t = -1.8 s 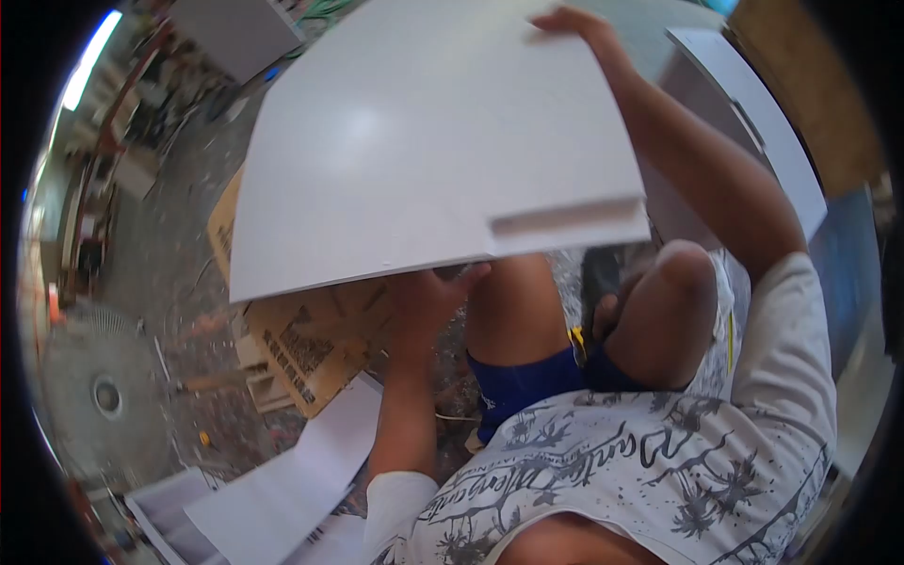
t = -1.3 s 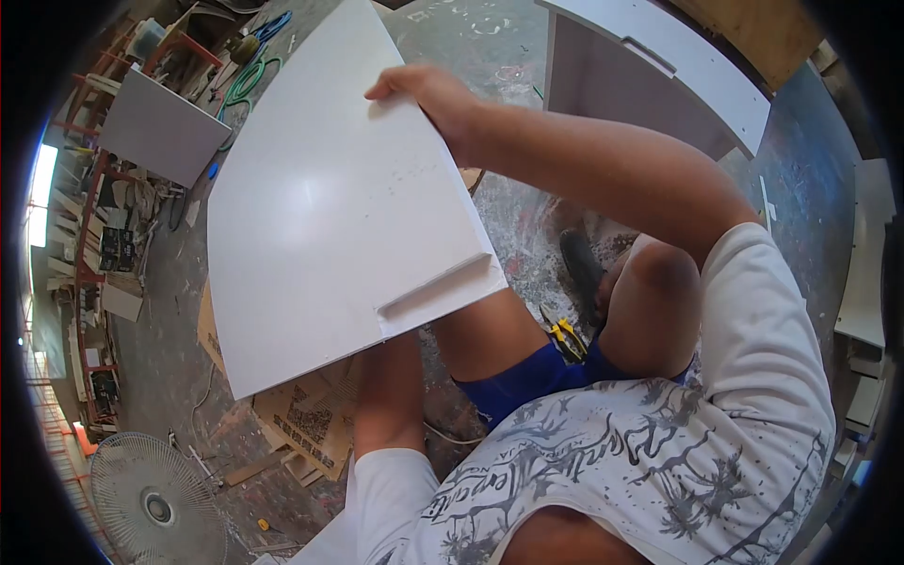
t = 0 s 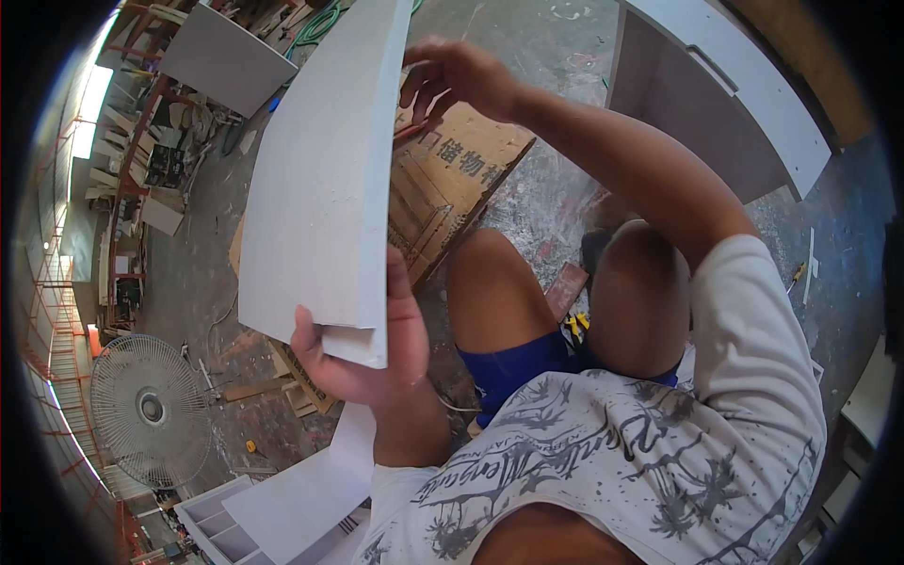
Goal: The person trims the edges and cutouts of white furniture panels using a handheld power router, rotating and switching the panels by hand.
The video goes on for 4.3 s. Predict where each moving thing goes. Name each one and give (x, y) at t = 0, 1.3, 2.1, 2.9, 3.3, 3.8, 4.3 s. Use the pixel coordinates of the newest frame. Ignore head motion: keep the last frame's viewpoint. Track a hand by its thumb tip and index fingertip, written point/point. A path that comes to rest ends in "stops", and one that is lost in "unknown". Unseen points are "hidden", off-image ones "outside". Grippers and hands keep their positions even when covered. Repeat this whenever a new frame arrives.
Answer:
white panel with a corner handle recess: (322, 198) (423, 198) (459, 176) (424, 166) (423, 159) (433, 157) (412, 184)
dark teal handheld power router: hidden hidden (682, 300) (678, 297) (693, 290) (769, 333) (823, 339)
left hand: (293, 319)/(299, 241) (553, 334)/(578, 314) (515, 278)/(544, 251) (381, 168)/(370, 152) (326, 161)/(312, 152) (355, 77)/(337, 73) (324, 115)/(308, 115)
right hand: (428, 53)/(394, 87) (675, 275)/(674, 283) (675, 325)/(679, 316) (667, 316)/(680, 297) (690, 313)/(703, 294) (760, 332)/(767, 332) (822, 339)/(841, 317)

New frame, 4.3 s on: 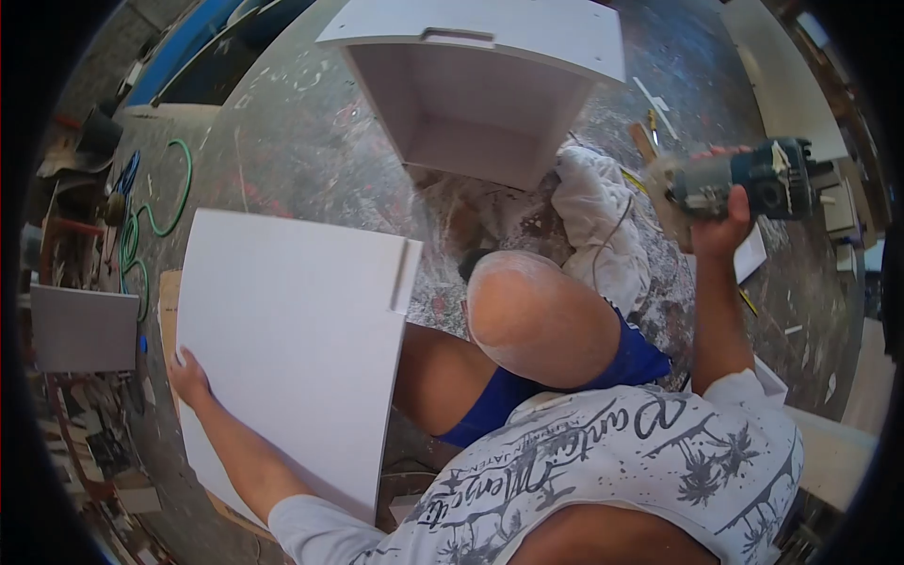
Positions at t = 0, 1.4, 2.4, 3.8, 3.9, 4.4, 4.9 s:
white panel with a corner handle recess: (294, 346) (363, 521) (363, 521) (323, 448) (329, 449) (316, 430) (304, 397)
dark teal handheld power router: (734, 184) (437, 125) (506, 112) (450, 130) (441, 135) (382, 135) (376, 187)
left hand: (183, 346)/(172, 354) (426, 358)/(376, 320) (573, 134)/outside (384, 395)/(360, 364) (383, 385)/(361, 350) (393, 313)/(370, 287) (312, 264)/(286, 237)
right hand: (735, 188)/(735, 147) (412, 185)/(408, 121) (466, 227)/(429, 146) (422, 176)/(415, 131) (410, 171)/(408, 129) (365, 204)/(375, 146) (352, 239)/(354, 201)

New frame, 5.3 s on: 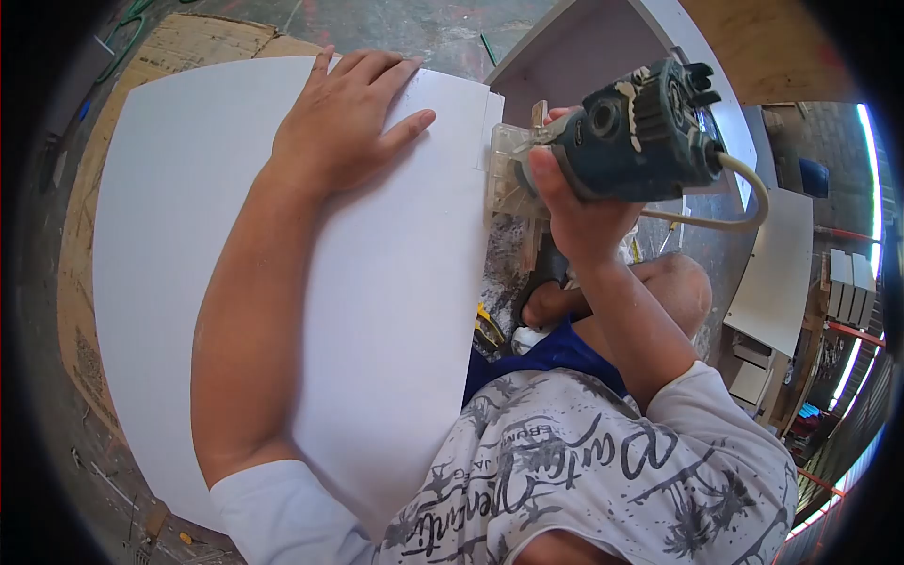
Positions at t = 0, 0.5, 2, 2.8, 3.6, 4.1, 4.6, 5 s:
white panel with a corner handle recess: (325, 268) (330, 300) (382, 258) (487, 254) (352, 273) (328, 269) stops
dark teal handheld power router: (621, 141) (610, 160) (669, 162) (655, 179) (596, 121) (571, 111) (572, 117) (567, 118)
left hand: (421, 118)/(414, 58) (478, 216)/(498, 130) (486, 229)/(494, 137) (498, 229)/(518, 137) (476, 175)/(491, 102) (461, 174)/(459, 92) stops
right hand: (529, 154)/(571, 121) (515, 172)/(555, 138) (596, 154)/(629, 134) (605, 177)/(647, 146) (505, 130)/(540, 110) (546, 131)/(547, 88) (509, 123)/(551, 83) (506, 119)/(544, 84)

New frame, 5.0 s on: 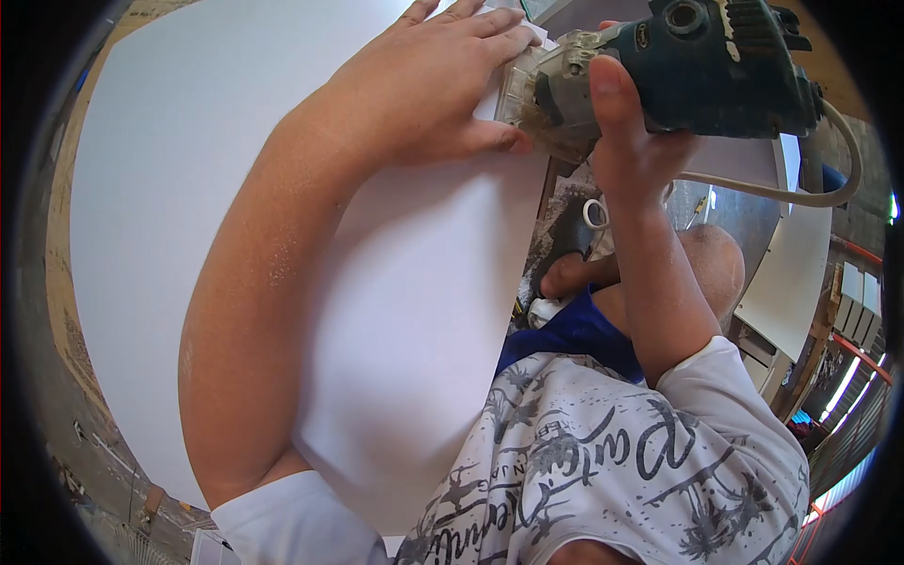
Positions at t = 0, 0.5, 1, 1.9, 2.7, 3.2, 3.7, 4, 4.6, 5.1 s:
white panel with a corner handle recess: (332, 254) (330, 257) (329, 257) (333, 218) (351, 236) (352, 230) (357, 228) (358, 211) (367, 220) (376, 219)
dark teal handheld power router: (671, 78) (668, 77) (667, 79) (662, 70) (659, 84) (659, 67) (656, 60) (654, 42) (648, 37) (649, 30)
left hand: (513, 128)/(516, 21) (502, 122)/(508, 21) (506, 138)/(513, 26) (493, 123)/(510, 20) (504, 131)/(521, 37) (511, 115)/(523, 28) (507, 104)/(520, 22) (508, 82)/(517, 15) (517, 71)/(516, 19) (519, 60)/(513, 20)
right hand: (595, 62)/(640, 31) (592, 61)/(628, 36) (593, 63)/(630, 33) (581, 65)/(634, 13) (589, 64)/(621, 50) (594, 41)/(616, 39) (594, 33)/(614, 28) (593, 7)/(615, 3) outside outside

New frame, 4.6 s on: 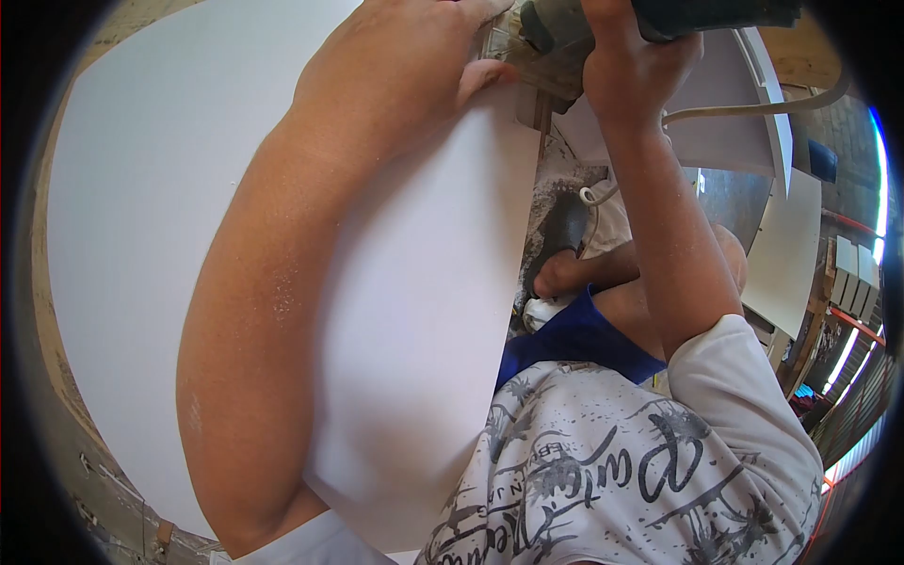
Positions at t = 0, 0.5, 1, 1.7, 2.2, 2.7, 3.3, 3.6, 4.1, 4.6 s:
white panel with a corner handle recess: (339, 247) (349, 246) (352, 252) (340, 219) (229, 43) (255, 55) (270, 54) (272, 42) (306, 24) (289, 16)
dark teal handheld power router: (650, 17) (650, 10) (647, 6) outside outside outside outside outside (658, 3) outside
left hand: (498, 63)/(494, 3) (501, 49)/(491, 5) (496, 44)/(479, 10) (447, 3)/outside (494, 23)/outside (467, 56)/outside (476, 56)/outside (481, 58)/outside (507, 63)/outside (497, 70)/outside
right hand: outside outside outside outside outside (629, 31)/outside (615, 37)/outside (572, 9)/outside (686, 13)/outside outside

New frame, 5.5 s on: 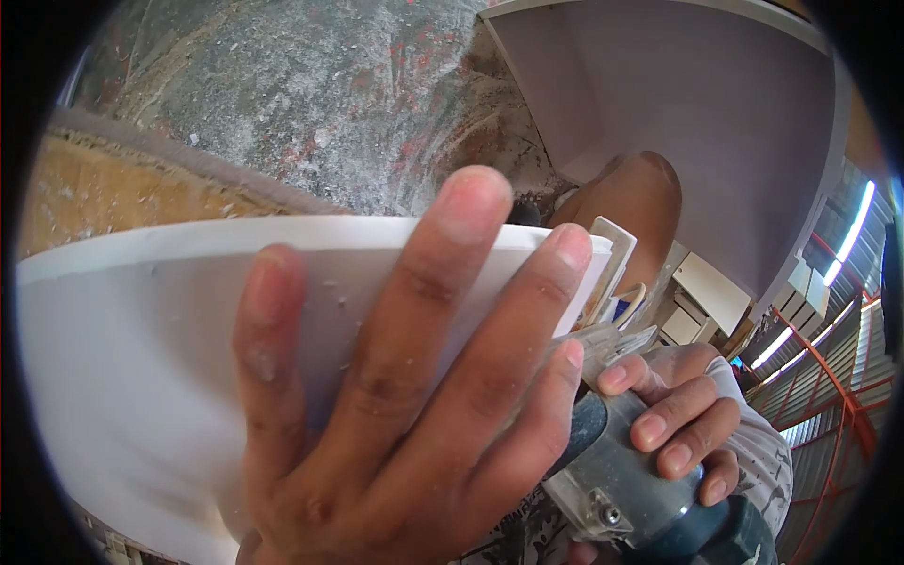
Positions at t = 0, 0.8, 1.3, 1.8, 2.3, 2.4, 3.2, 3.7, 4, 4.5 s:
white panel with a corner handle recess: (212, 381) (224, 524) outside (314, 493) (324, 521) outside outside stops
dark teal handheld power router: (643, 494) (763, 433) (774, 68) (707, 102) (705, 99) (714, 93) (867, 314) (876, 317) hidden outside
left hand: (491, 414)/(530, 254) (485, 478)/(597, 331) (489, 476)/(409, 242) (449, 487)/(341, 362) (446, 506)/(351, 422) (445, 503)/(370, 422) unknown
right hand: (627, 546)/(719, 498) (673, 462)/(835, 323) (718, 3)/outside (632, 51)/(667, 44) (622, 73)/(697, 43) (619, 59)/(725, 34) (796, 277)/(877, 205) unknown

